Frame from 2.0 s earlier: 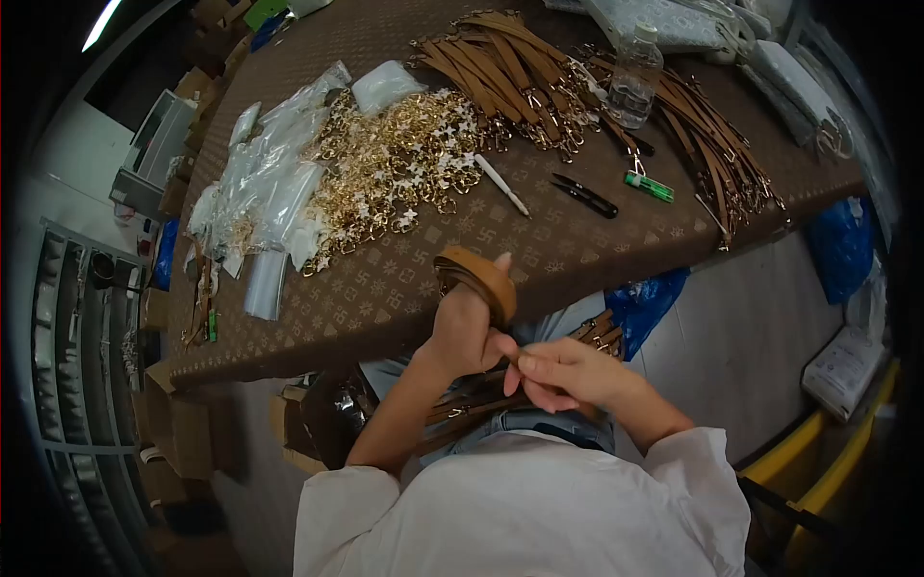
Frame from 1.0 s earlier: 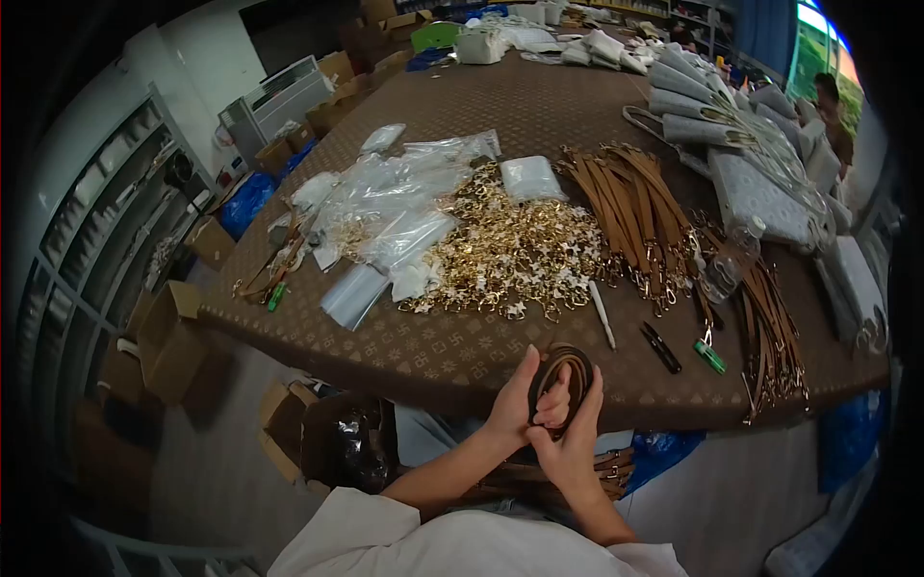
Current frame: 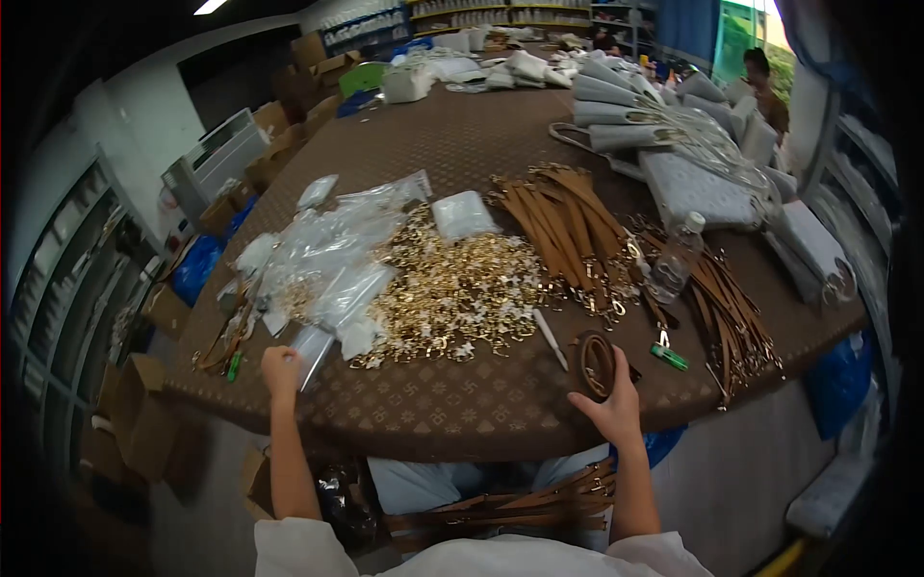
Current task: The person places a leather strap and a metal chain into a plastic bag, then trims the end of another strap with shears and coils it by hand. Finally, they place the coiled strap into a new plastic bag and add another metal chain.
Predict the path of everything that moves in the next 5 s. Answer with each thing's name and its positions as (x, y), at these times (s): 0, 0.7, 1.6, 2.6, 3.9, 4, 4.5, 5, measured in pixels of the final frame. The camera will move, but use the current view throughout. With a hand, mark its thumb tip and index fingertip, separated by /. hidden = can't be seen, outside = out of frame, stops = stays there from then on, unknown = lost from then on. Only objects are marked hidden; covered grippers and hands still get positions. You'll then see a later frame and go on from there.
brown leather strap: (595, 365) (589, 374) (463, 462) (497, 443) (411, 399) (411, 399) (403, 394) (407, 392)
clear plastic zip bag: (306, 356) (392, 367) (473, 388) (461, 407) (419, 408) (422, 408) (411, 400) (422, 404)
gold chain with clasp: hidden hidden hidden hidden (473, 407) (473, 407) (448, 425) (459, 417)
gold chain with white star charm: hidden hidden hidden hidden (510, 322) (507, 325) (445, 405) (455, 406)
left hand: (292, 355)/(289, 354) (402, 391)/(402, 378) (460, 393)/(460, 387) (472, 453)/(466, 433) (465, 442)/(448, 437) (468, 442)/(453, 430) (432, 416)/(432, 414) (455, 442)/(447, 422)
right hand: (570, 394)/(611, 345) (568, 407)/(612, 350) (493, 485)/(475, 435) (486, 477)/(527, 409) (506, 313)/(513, 315) (509, 311)/(508, 318) (451, 403)/(454, 388) (479, 420)/(473, 414)

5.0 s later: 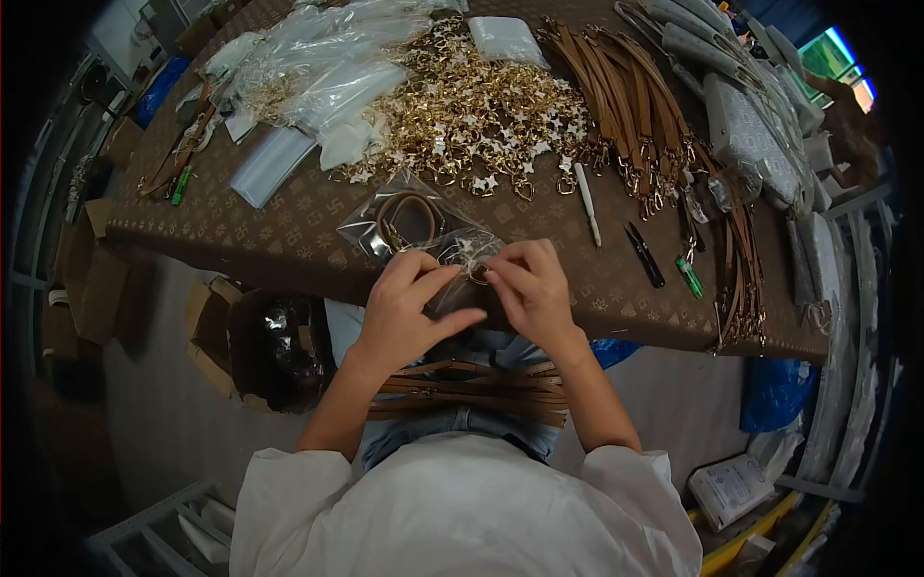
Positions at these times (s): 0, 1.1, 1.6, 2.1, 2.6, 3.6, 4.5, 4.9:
brown leather strap: (409, 222) (521, 320) (572, 325) (609, 328) (342, 365) hidden hidden hidden
clear plastic zip bag: (426, 242) (536, 318) (549, 330) (605, 318) (343, 362) hidden hidden hidden
long brown leather strap with buckle: hidden hidden hidden hidden hidden (491, 389) (563, 412) (485, 413)
left hand: (463, 303)/(458, 274) (519, 324)/(537, 274) (531, 326)/(541, 318) (378, 338)/(379, 329) (334, 376)/(331, 349) (474, 397)/(477, 377) (441, 408)/(443, 407) (480, 435)/(466, 423)
right hand: (495, 278)/(490, 269) (570, 306)/(578, 306) (568, 319)/(577, 316) (668, 323)/(663, 332) (477, 374)/(475, 356) (506, 410)/(501, 400) (652, 420)/(658, 398) (491, 439)/(490, 433)

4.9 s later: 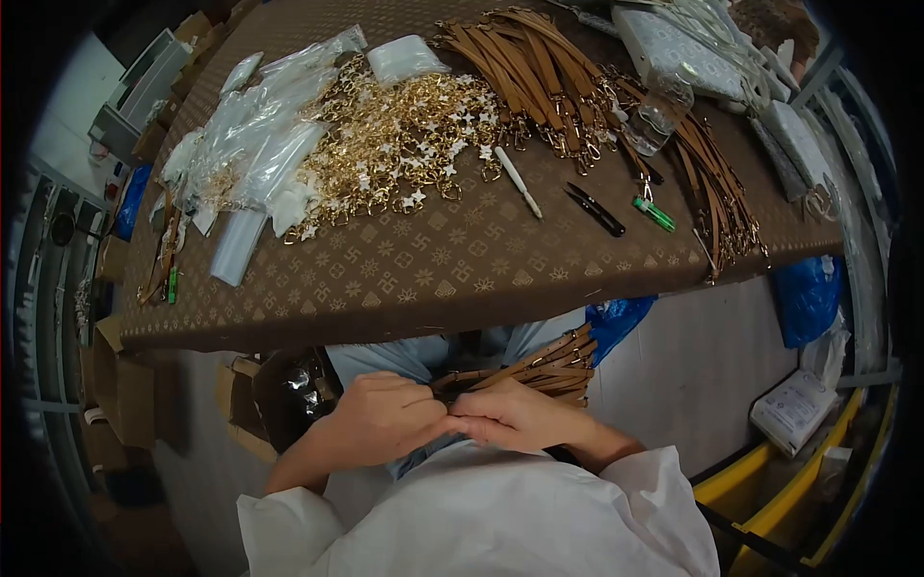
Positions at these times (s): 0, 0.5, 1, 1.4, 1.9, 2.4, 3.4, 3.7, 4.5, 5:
black thread shears: (595, 209) (595, 209) (595, 209) (600, 208) (500, 346) (505, 348) (510, 340) (520, 340) (550, 338) (537, 300)
long brown leather strap with buckle: (450, 410) (486, 296) (395, 280) (457, 289) (473, 306) (482, 311) (486, 307) (492, 307) (498, 313) (511, 310)
left hand: (451, 431)/(434, 423) (425, 294)/(421, 281) (390, 291)/(414, 300) (444, 331)/(463, 309) (457, 350)/(475, 329) (465, 357)/(485, 337) (467, 357)/(484, 328) (471, 356)/(488, 327) (470, 356)/(494, 342) (487, 351)/(508, 336)
right hand: (460, 433)/(463, 428) (507, 347)/(499, 350) (542, 240)/(548, 228) (604, 215)/(608, 216) (498, 356)/(495, 317) (503, 357)/(499, 324) (509, 350)/(512, 314) unknown

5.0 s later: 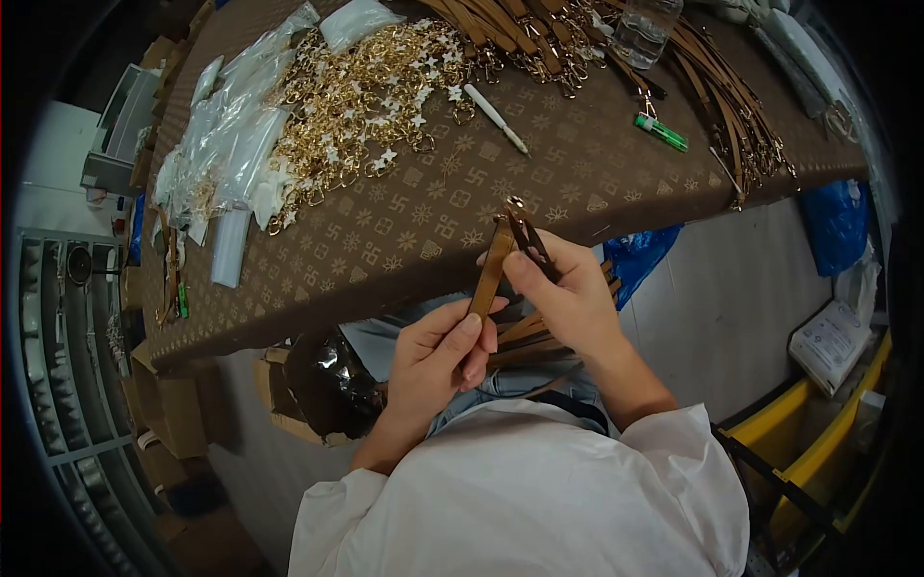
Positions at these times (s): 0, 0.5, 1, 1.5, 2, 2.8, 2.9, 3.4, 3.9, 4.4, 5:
black thread shears: (533, 248) (517, 306) (595, 136) (595, 110) stops
long brown leather strap with buckle: (491, 268) (486, 266) (379, 269) (582, 222) (603, 269) (372, 345) (356, 346) (335, 312) (269, 317) (431, 357) (311, 285)
short brown leather strap: hidden hidden hidden hidden (458, 4) (390, 222) (377, 232) (342, 282) (269, 315) (423, 347) (298, 269)
left hand: (469, 319)/(494, 298) (463, 323)/(490, 292) (402, 290)/(428, 275) (315, 101)/(333, 92) (472, 22)/(465, 34) (348, 320)/(409, 320) (339, 330)/(397, 331) (309, 358)/(346, 379) (147, 356)/(155, 332) (450, 383)/(433, 363) (215, 307)/(281, 309)
right hand: (502, 263)/(491, 258) (516, 321)/(514, 280) (573, 181)/(596, 138) (653, 261)/(642, 278) (668, 293)/(657, 302) (373, 306)/(376, 289) (364, 298)/(374, 286) (359, 267)/(349, 240) (371, 349)/(374, 328) (475, 361)/(472, 357) (441, 346)/(451, 326)

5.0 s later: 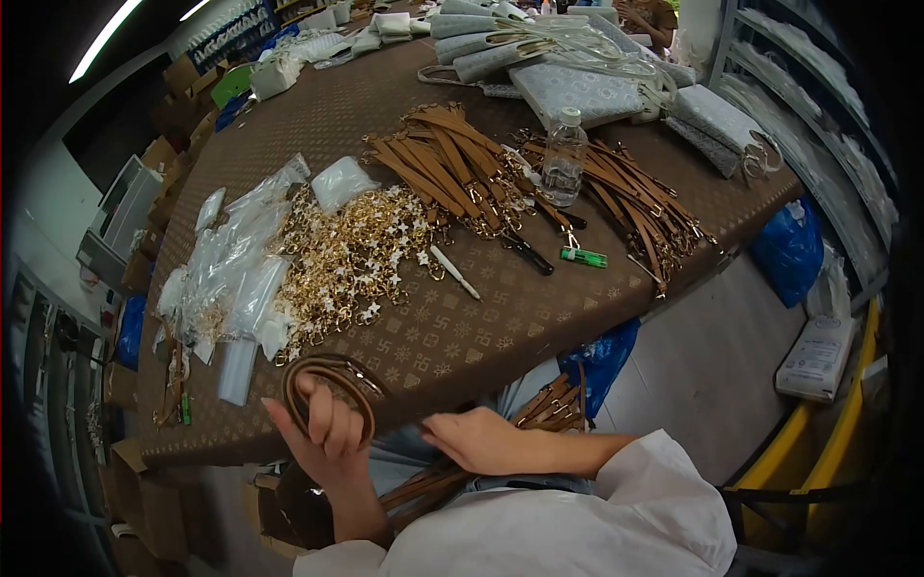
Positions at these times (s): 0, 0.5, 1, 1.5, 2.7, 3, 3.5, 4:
black thread shears: (527, 252) (527, 252) (527, 252) (527, 252) (527, 252) (527, 252) (518, 244) (452, 428)
long brown leather strap with buckle: (331, 395) (452, 441) (318, 386) (433, 422) (413, 413) (400, 399) (388, 402) (395, 410)
short brown leather strap: (326, 381) (317, 383) (309, 385) (430, 417) (410, 406) (401, 389) (382, 387) (398, 393)
left hand: (260, 402)/(319, 403) (439, 443)/(453, 468) (258, 407)/(293, 353) (471, 452)/(436, 437) (399, 410)/(408, 402) (414, 398)/(409, 389) (388, 399)/(391, 386) (405, 414)/(410, 399)
right hand: (424, 444)/(431, 429) (463, 434)/(463, 420) (453, 432)/(455, 435) (489, 421)/(486, 409) (445, 407)/(451, 421) (431, 412)/(431, 417) (520, 251)/(531, 243) (463, 434)/(444, 417)

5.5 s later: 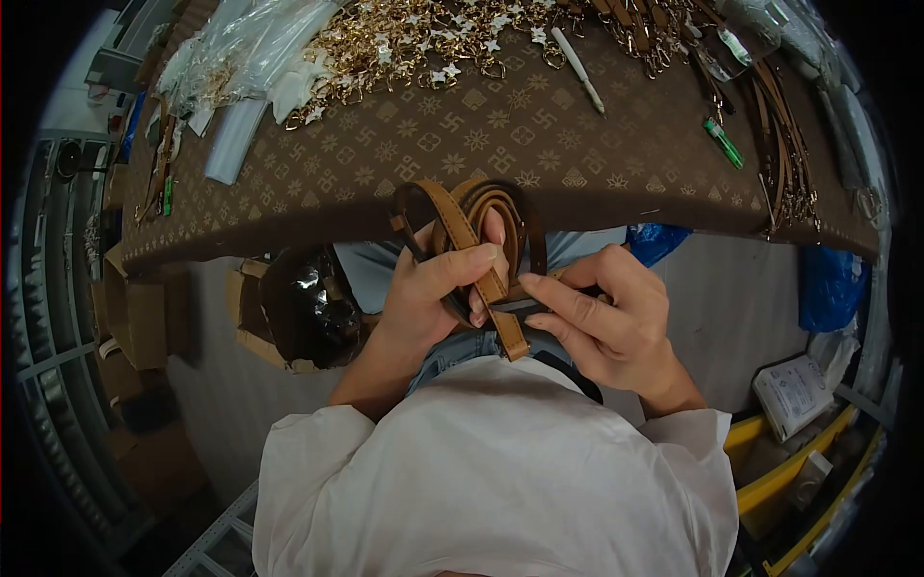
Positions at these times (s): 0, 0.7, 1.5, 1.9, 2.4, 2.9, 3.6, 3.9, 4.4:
black thread shears: (540, 304) (535, 298) (532, 303) (527, 308) (524, 311) (520, 309) (519, 304) (521, 301) (669, 116)
long brown leather strap with buckle: (472, 239) (462, 233) (453, 232) (442, 236) (444, 237) (436, 239) (443, 236) stops
short brown leather strap: (488, 218) (479, 211) (468, 212) (458, 215) stops
left hand: (477, 252)/(495, 230) (477, 250)/(492, 227) (465, 253)/(475, 230) (455, 249)/(462, 233) (457, 255)/(462, 235) (451, 256)/(456, 236) (454, 247)/(463, 223) stops
right hand: (539, 323)/(532, 282) (536, 322)/(525, 275) (531, 324)/(521, 284) (523, 328)/(518, 286) (523, 330)/(518, 286) (520, 329)/(514, 285) (526, 322)/(517, 286) (527, 316)/(518, 279) (650, 140)/(664, 114)

